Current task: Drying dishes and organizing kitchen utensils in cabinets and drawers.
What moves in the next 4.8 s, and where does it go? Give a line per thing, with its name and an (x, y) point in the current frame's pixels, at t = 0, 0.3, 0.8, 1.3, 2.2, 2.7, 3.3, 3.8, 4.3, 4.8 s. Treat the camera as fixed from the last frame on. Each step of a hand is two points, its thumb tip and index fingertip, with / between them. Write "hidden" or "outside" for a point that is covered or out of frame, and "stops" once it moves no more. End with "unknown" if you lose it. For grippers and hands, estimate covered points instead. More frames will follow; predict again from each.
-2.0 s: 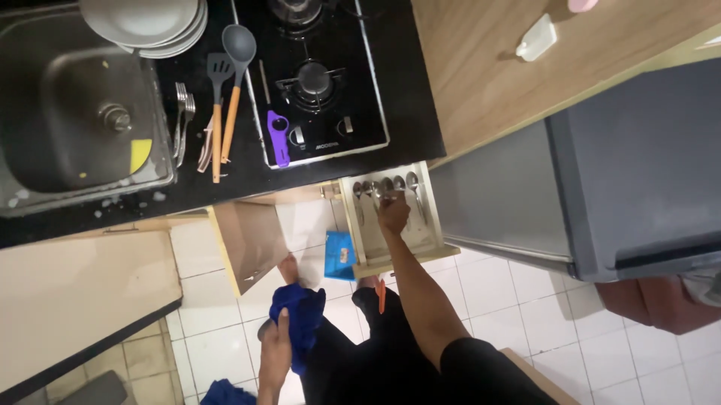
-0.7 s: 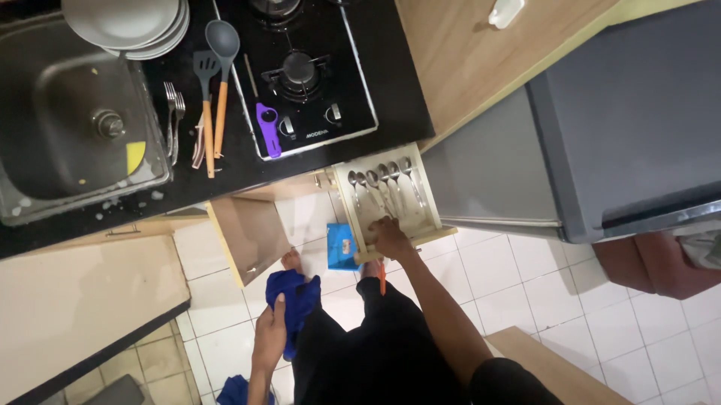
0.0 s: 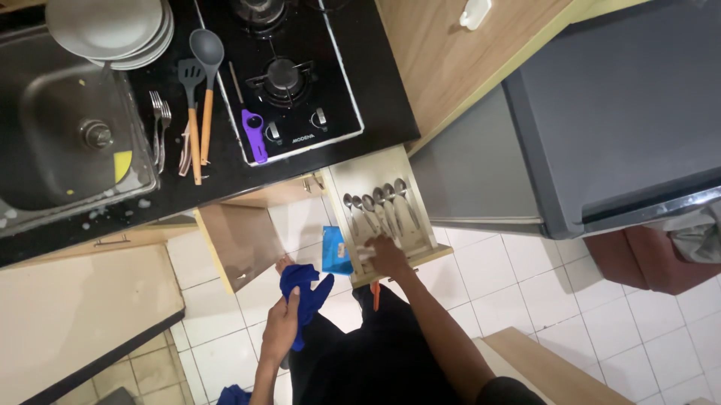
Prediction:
dark blue cloth: (304, 295) (297, 295) (293, 305) (293, 304) (296, 306) (299, 297) stops
large metal spoon: (374, 215) (370, 210) (366, 174) (371, 171) (371, 171) (371, 171) (361, 172) (366, 174) (363, 180) (359, 177)
large metal spoon: (384, 209) (381, 207) (379, 178) (381, 173) (380, 172) (380, 172) (380, 172) (379, 170) (373, 174) (369, 176)
large metal spoon: (394, 207) (394, 207) (394, 207) (392, 190) (389, 166) stops
large metal spoon: (407, 201) (407, 201) (407, 201) (407, 201) (405, 188) (404, 183) (398, 186) stops
left hand: (295, 287)/(301, 299) (287, 290)/(295, 300) (280, 302)/(285, 314) (281, 301)/(286, 319) (285, 304)/(287, 320) (289, 295)/(290, 312) stops
right hand: (369, 258)/(363, 252) (377, 233)/(370, 216) (364, 199)/(365, 174) (369, 193)/(372, 166) (378, 199)/(389, 174) (381, 204)/(399, 181) (362, 201)/(362, 179) (375, 203)/(380, 177) (379, 213)/(375, 189) (357, 210)/(359, 189)

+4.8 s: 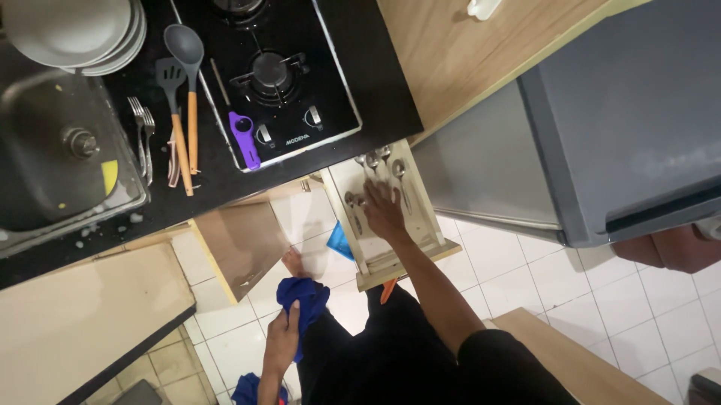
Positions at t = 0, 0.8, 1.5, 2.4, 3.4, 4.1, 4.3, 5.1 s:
large metal spoon: (365, 172) (372, 184) stops
large metal spoon: (375, 171) (384, 182) (382, 184) stops
large metal spoon: (388, 164) (393, 169) (393, 182) (394, 181) (395, 191) stops
left hand: (296, 302)/(298, 314) (299, 299)/(301, 305) (300, 294)/(302, 299) (298, 296)/(301, 298) (293, 297)/(295, 303) (292, 298)/(294, 304) (291, 297)/(292, 305) (283, 303)/(284, 313)
right hand: (363, 207)/(365, 185) (384, 213)/(388, 190) (390, 224)/(393, 198) (387, 231)/(383, 207) (389, 228)/(386, 203) (357, 215)/(369, 206) (361, 214)/(369, 213) (366, 211)/(369, 211)

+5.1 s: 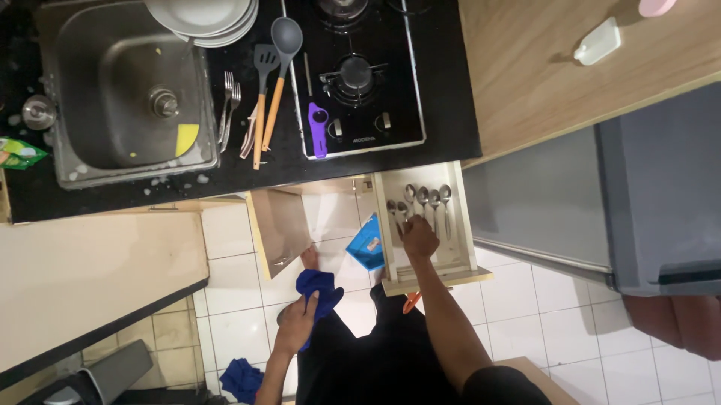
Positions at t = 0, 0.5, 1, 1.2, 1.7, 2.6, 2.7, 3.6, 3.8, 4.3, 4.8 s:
dark blue cloth: (320, 295) (309, 287) (278, 264) (278, 266) (264, 258) (254, 264) (255, 264) (288, 257) (282, 254) (308, 241) (353, 239)
pair of small metal teaspoons: (399, 216) (398, 215) (400, 211) (400, 211) (411, 209) (289, 142) stops
left hand: (315, 295)/(312, 305) (303, 290)/(303, 298) (273, 270)/(275, 273) (273, 267)/(273, 275) (259, 257)/(257, 269) (247, 263)/(250, 276) (248, 262)/(251, 272) (281, 256)/(281, 265) (277, 252)/(275, 264) (303, 243)/(306, 249) (232, 119)/(225, 116)
right hand: (406, 223)/(409, 224) (400, 222)/(403, 223) (402, 219)/(407, 212) (395, 218)/(403, 212) (398, 218)/(402, 220) (357, 190)/(360, 173) (391, 210)/(397, 192) (404, 230)/(418, 208) (406, 229)/(420, 209) (361, 228)/(357, 215) (370, 234)/(353, 228)

